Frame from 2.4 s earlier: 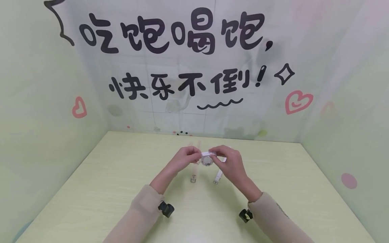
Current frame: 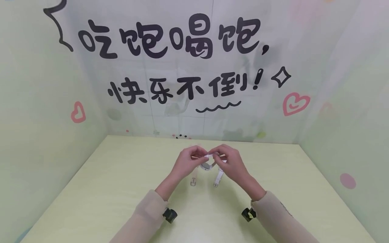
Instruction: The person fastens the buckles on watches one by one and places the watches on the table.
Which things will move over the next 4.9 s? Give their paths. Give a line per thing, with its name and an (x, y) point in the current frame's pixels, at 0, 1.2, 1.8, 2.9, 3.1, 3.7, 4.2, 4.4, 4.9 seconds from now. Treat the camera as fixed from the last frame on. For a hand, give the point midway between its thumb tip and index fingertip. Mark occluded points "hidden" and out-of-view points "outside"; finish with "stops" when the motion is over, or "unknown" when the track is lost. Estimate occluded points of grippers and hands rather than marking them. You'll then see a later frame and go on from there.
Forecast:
white watch: (207, 163) (206, 157) (209, 154) (210, 160) (210, 162) (209, 167) (209, 169) stops
left hand: (202, 156) (198, 149) (199, 151) (202, 157) (202, 161) (201, 165) (201, 168) (201, 169) (199, 165)
right hand: (206, 154) (204, 154) (207, 149) (208, 155) (208, 158) (205, 163) stops

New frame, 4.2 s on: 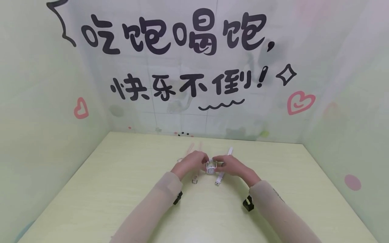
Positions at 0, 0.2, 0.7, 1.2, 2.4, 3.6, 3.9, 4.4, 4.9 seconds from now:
pink watch: (196, 175) (196, 175) (196, 175) (196, 175) (200, 166) (205, 149) (208, 150) (214, 153) (213, 159)
left hand: (202, 166) (203, 167) (201, 163) (193, 162) (191, 170) (199, 145) (202, 145) (200, 150) (198, 154)
right hand: (208, 164) (208, 166) (209, 163) (204, 159) (204, 159) (202, 151) (205, 146) (211, 140) (222, 137)

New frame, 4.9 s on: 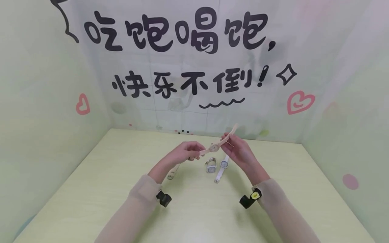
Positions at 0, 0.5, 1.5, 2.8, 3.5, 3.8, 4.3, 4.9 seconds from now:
pink watch: (215, 148) (219, 151) (212, 151) (210, 155) (210, 155) (209, 156) stops
left hand: (198, 151) (194, 151) (189, 135) (188, 138) (190, 138) (190, 138) (192, 138) (195, 142)
right hand: (222, 135) (224, 134) (213, 142) (211, 145) (209, 147) (207, 148) (205, 149) (205, 151)

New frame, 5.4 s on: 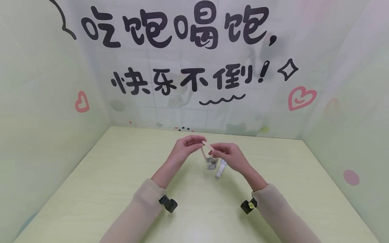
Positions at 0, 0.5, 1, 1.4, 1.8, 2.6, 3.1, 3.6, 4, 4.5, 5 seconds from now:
left hand: (198, 141) (200, 143) (201, 145) (202, 144) (201, 142) (198, 137) (197, 136) (200, 138) (200, 143) (205, 153) (204, 152)

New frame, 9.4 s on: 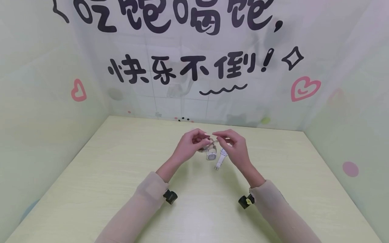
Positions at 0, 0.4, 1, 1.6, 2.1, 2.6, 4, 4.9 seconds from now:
right hand: (211, 136) (211, 136) (209, 138) (202, 139) stops

